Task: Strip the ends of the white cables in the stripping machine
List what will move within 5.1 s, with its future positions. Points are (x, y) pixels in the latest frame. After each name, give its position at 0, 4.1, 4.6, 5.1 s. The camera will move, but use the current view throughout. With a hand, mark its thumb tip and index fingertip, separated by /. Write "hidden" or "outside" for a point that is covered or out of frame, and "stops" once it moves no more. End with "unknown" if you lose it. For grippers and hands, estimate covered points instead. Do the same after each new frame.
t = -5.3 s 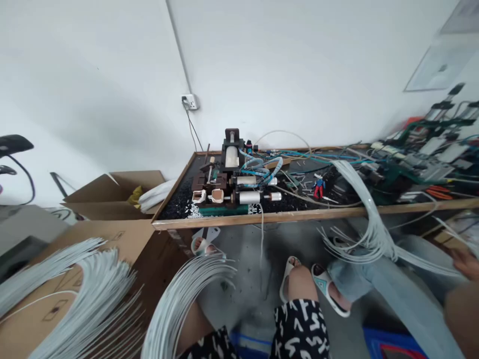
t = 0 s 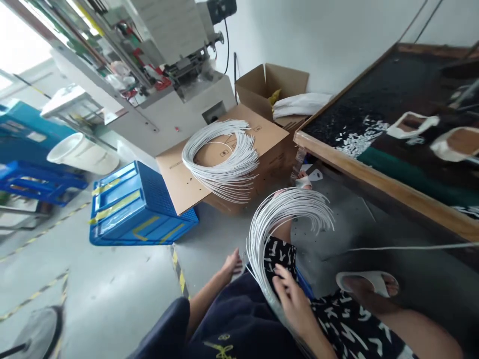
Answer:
bundle of white cables: (260, 249) hidden (296, 203) (329, 231)

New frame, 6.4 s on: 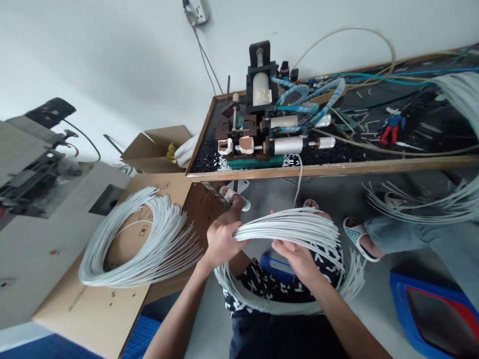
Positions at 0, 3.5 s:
bundle of white cables: (258, 230) (169, 273)
right hand: (273, 241)/(267, 218) (408, 296)/(370, 295)

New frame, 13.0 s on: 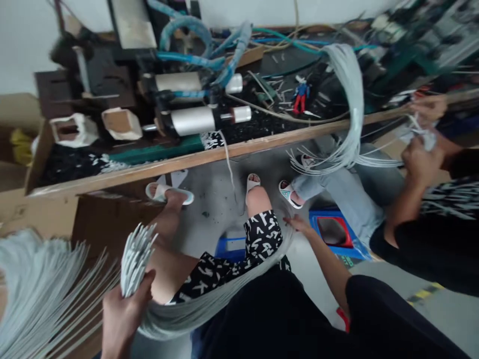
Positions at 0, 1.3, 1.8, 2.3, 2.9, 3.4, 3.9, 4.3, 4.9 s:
bundle of white cables: (153, 317) (194, 259) (179, 258) (165, 257) (183, 260) (196, 245) (204, 283) (206, 289) (209, 291)
single white cable: hidden hidden hidden (73, 237) (101, 170) (103, 158) (101, 159) (100, 156) (101, 162)
left hand: (155, 271)/(143, 293) (181, 239)/(187, 234) unknown
right hand: (287, 210)/(291, 210) (154, 279)/(174, 296) unknown

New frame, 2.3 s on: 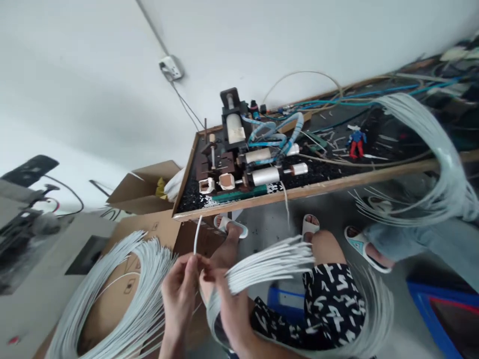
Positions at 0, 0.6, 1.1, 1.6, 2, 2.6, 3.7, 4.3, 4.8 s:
bundle of white cables: (239, 276) (262, 278) (271, 269) (280, 303) (280, 310) (284, 312) outside outside (254, 324)
single white cable: (196, 244) (215, 205) (216, 197) (215, 198) (215, 196) (215, 200) (160, 308) (189, 304) hidden
left hand: (198, 258)/(202, 260) (217, 208)/(220, 216) (218, 201)/(221, 209) (219, 200)/(219, 208) (219, 200)/(218, 208) (217, 201)/(219, 208) (160, 319)/(163, 317) (187, 315)/(189, 318) (178, 326)/(182, 320)
right hand: (214, 272)/(210, 276) (247, 262)/(240, 277) (256, 252)/(250, 268) (260, 282)/(246, 303) (261, 292)/(244, 319) (265, 292)/(248, 317) outside outside (238, 312)/(223, 321)

